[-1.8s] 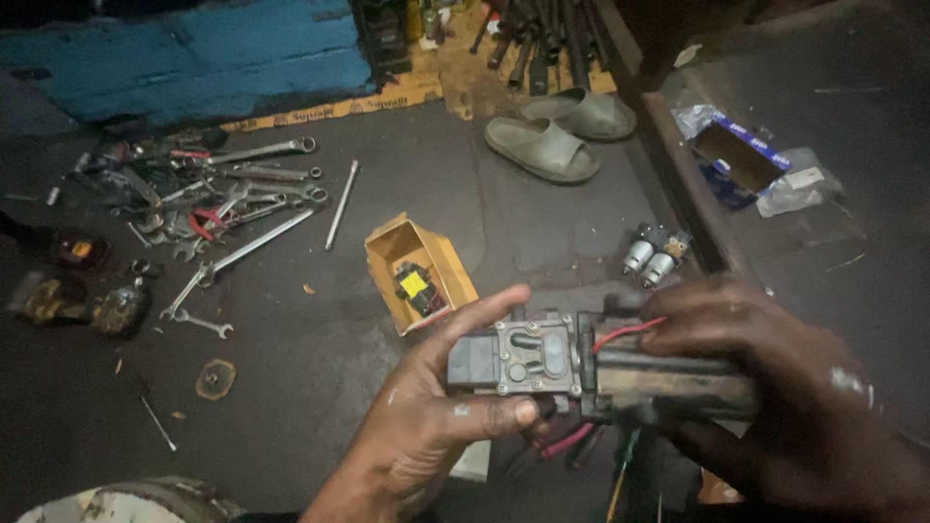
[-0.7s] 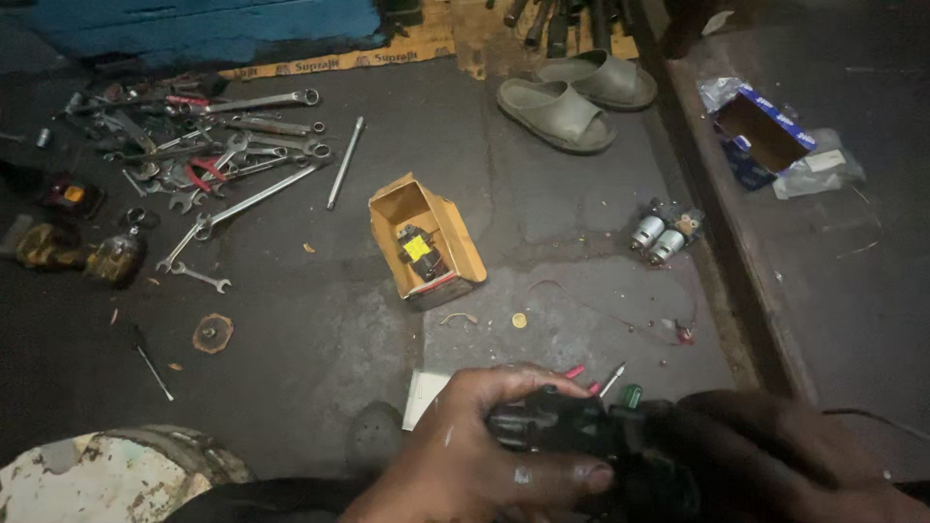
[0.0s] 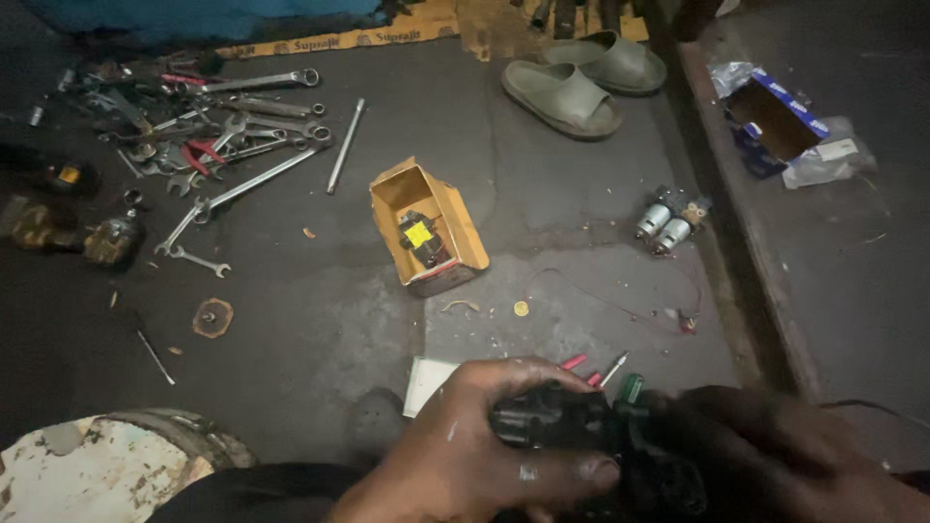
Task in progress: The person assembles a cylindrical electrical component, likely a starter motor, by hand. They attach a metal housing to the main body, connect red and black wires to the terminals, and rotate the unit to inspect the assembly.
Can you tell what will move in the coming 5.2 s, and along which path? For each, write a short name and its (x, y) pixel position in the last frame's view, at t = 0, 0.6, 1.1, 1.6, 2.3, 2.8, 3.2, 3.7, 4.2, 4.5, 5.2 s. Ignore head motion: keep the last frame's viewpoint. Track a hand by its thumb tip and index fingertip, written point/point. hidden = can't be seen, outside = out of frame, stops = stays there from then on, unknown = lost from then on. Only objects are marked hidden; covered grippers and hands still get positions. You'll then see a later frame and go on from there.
cylindrical motor with black casing and red wire: (695, 465) (694, 472) (687, 458) (691, 467) (706, 408) (693, 370) (663, 375) (664, 391) (674, 396) (677, 402) (666, 417)
black square pump head housing: (558, 433) (560, 444) (562, 432) (559, 436) (573, 388) (561, 346) (564, 359) (561, 383) (568, 392) (569, 401) (564, 424)
left hand: (606, 474)/(598, 418) (606, 484)/(602, 441) (639, 481)/(630, 427) (612, 483)/(606, 435) (530, 391)/(553, 347) (527, 313)/(528, 308) (604, 412)/(570, 315) (602, 437)/(561, 319) (625, 469)/(574, 352) (631, 473)/(575, 353) (625, 477)/(572, 371)
right hand: (702, 483)/(680, 411) (713, 476)/(684, 421) (692, 480)/(675, 414) (709, 481)/(686, 418) (695, 467)/(705, 394) (658, 410)/(673, 340) (667, 363)/(665, 335) (663, 359)/(658, 342) (659, 408)/(651, 343) (658, 415)/(646, 364) (658, 429)/(626, 383)

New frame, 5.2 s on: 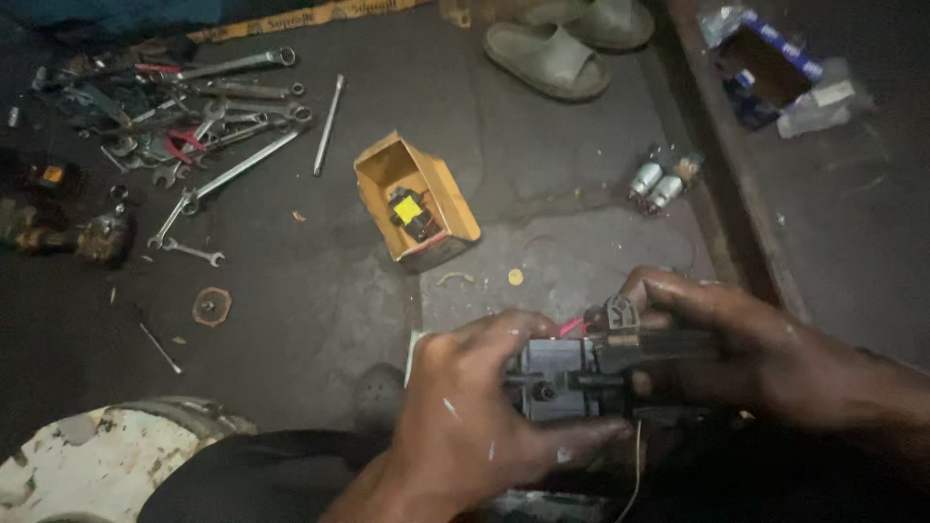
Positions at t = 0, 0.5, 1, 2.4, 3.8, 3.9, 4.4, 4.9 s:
cylindrical motor with black casing and red wire: (657, 369) (661, 387) (658, 375) (625, 242) (544, 257) (555, 270) (528, 292) (507, 315)
black square pump head housing: (554, 379) (552, 392) (548, 380) (516, 147) (683, 214) (677, 241) (683, 275) (653, 309)
left hand: (615, 425)/(560, 329) (617, 437)/(560, 344) (622, 426)/(573, 344) (583, 185)/(588, 168) (560, 293)/(524, 181) (552, 305)/(542, 206) (598, 347)/(454, 202) (492, 265)/(454, 204)
right hand: (649, 381)/(617, 339) (649, 404)/(627, 353) (641, 348)/(630, 330) (667, 190)/(572, 212) (815, 139)/(707, 127) (708, 272)/(655, 182) (660, 321)/(631, 233) (624, 366)/(630, 257)

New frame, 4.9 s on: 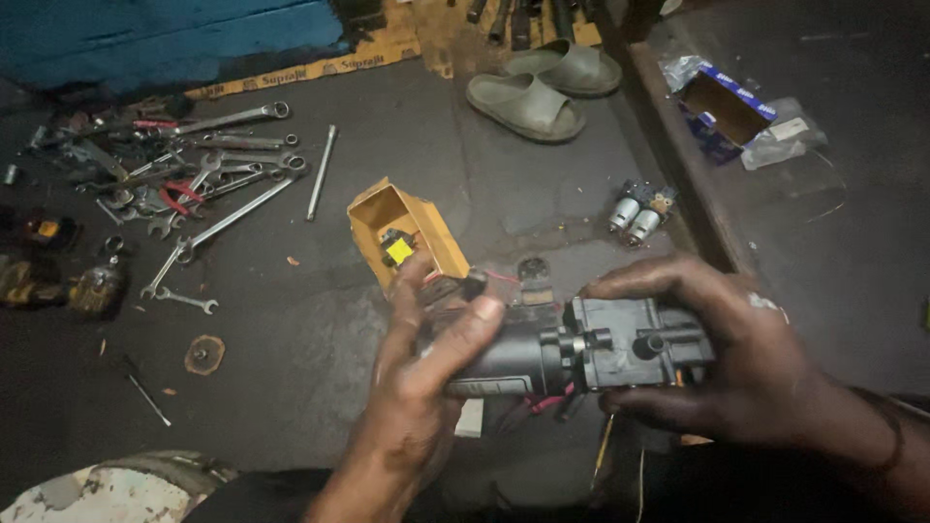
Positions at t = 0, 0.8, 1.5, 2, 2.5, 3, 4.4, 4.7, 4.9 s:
cylindrical motor with black casing and red wire: (497, 354) (492, 366) (497, 360) (498, 365) (511, 355) (529, 327) (511, 328) (525, 340) (530, 341)
black square pump head housing: (636, 343) (630, 365) (622, 350) (625, 353) (644, 327) (655, 270) (697, 277) (716, 289) (734, 300)
left hand: (480, 308)/(443, 249) (500, 337)/(500, 326) (517, 337)/(499, 330) (519, 328)/(500, 318) (499, 316)/(503, 318) (504, 278)/(523, 289) (471, 284)/(496, 285) (485, 297)/(501, 292) (486, 301)/(502, 288)
right hand: (614, 400)/(611, 293) (612, 429)/(593, 315) (595, 405)/(578, 309) (606, 417)/(583, 316) (642, 371)/(641, 282) (697, 268)/(653, 223) (707, 214)/(652, 235) (724, 211)/(656, 256) (707, 214)/(661, 254)

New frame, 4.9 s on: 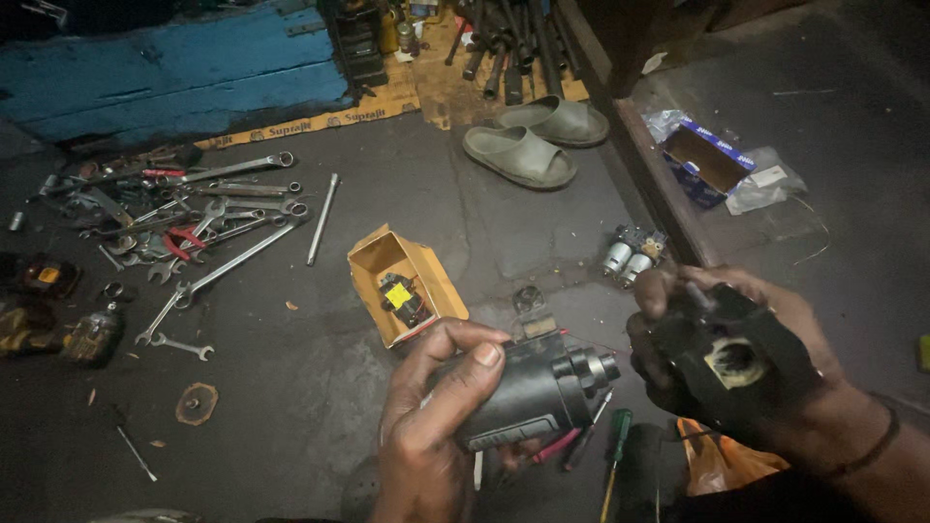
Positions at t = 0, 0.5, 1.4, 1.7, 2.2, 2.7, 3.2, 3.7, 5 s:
black square pump head housing: (729, 352) (744, 383) (663, 404) (677, 408) (674, 420) (678, 398) (649, 334) (617, 324) (616, 339)
left hand: (485, 355)/(500, 339) (482, 360)/(500, 352) (495, 371)/(498, 342) (561, 424)/(526, 350) (600, 423)/(560, 356) (585, 408)/(560, 374) (596, 405)/(544, 369) (605, 399)/(530, 350) (588, 409)/(553, 356)
right hand: (696, 267)/(655, 305) (715, 282)/(677, 325) (630, 401)/(617, 362) (627, 402)/(617, 369) (629, 405)/(615, 379) (646, 373)/(632, 348) (693, 284)/(638, 292) (650, 330)/(623, 284) (644, 360)/(621, 295)

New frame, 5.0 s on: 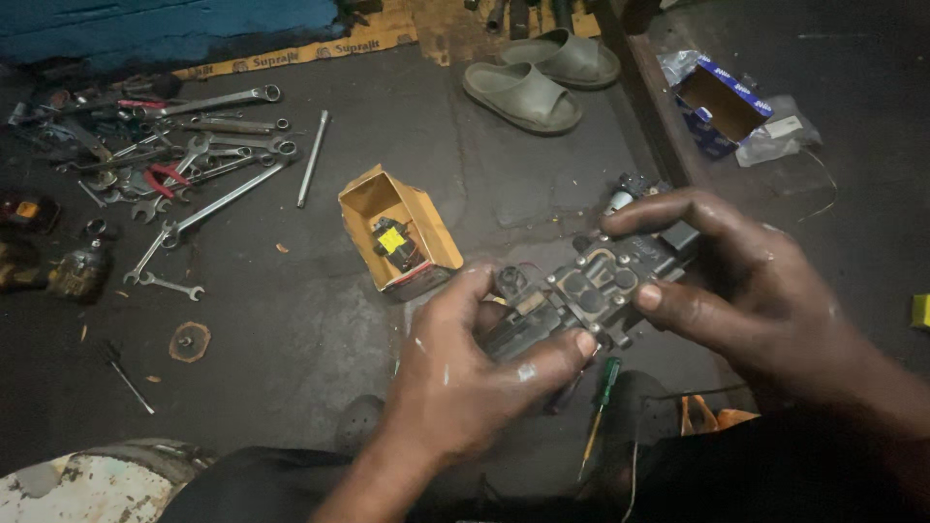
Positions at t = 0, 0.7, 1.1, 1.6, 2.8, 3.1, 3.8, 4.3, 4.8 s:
cylindrical motor with black casing and red wire: (526, 331) (545, 379) (547, 379) (550, 378) (538, 339) (531, 348) (509, 330) (506, 328) (522, 325)
black square pump head housing: (613, 279) (636, 291) (631, 277) (627, 276) (671, 329) (656, 346) (613, 416) (609, 386) (614, 376)
left hand: (581, 344)/(548, 294) (559, 314)/(568, 295) (547, 296)/(573, 306) (539, 285)/(584, 322) (583, 378)/(553, 279) (567, 404)/(537, 283) (524, 373)/(537, 281) (505, 379)/(523, 282) (504, 384)/(535, 292)
right hand: (640, 299)/(622, 235) (670, 323)/(639, 213) (688, 319)/(653, 228) (688, 313)/(681, 261) (644, 257)/(627, 266) (609, 359)/(589, 318) (568, 346)/(512, 335) (565, 331)/(543, 304) (572, 313)/(563, 309)

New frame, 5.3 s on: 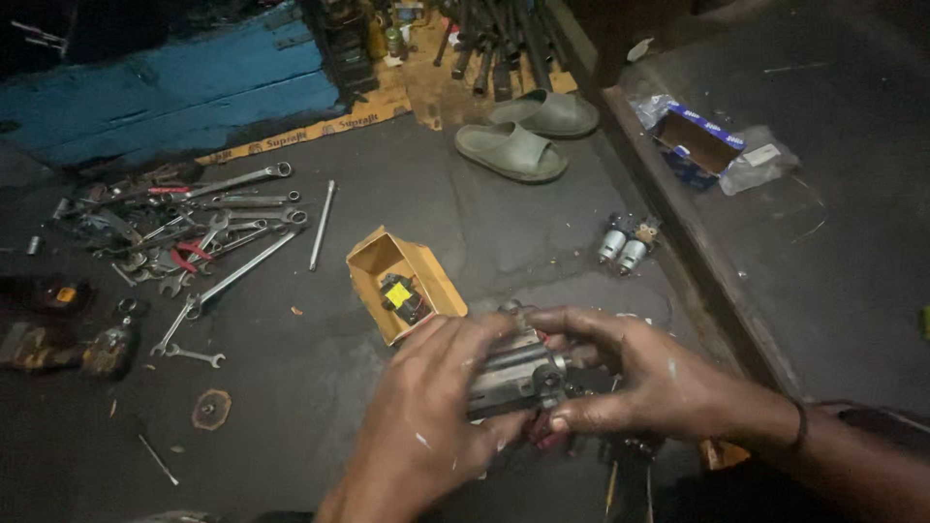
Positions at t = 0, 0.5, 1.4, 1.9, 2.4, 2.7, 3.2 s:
cylindrical motor with black casing and red wire: (506, 375) (513, 374) (572, 456) (549, 418) (577, 396) stops
black square pump head housing: (639, 414) (640, 407) (662, 408) (679, 279) (634, 270) stops
left hand: (523, 419)/(512, 322) (527, 426)/(511, 332) (550, 445)/(530, 442) (569, 404)/(564, 371) (606, 398)/(575, 340) (598, 380)/(578, 335) (593, 391)/(573, 343)
right hand: (564, 427)/(532, 329) (577, 433)/(539, 323) (676, 474)/(567, 383) (698, 179)/(648, 230) (678, 242)/(642, 209) (672, 253)/(640, 210) (672, 261)/(636, 210)

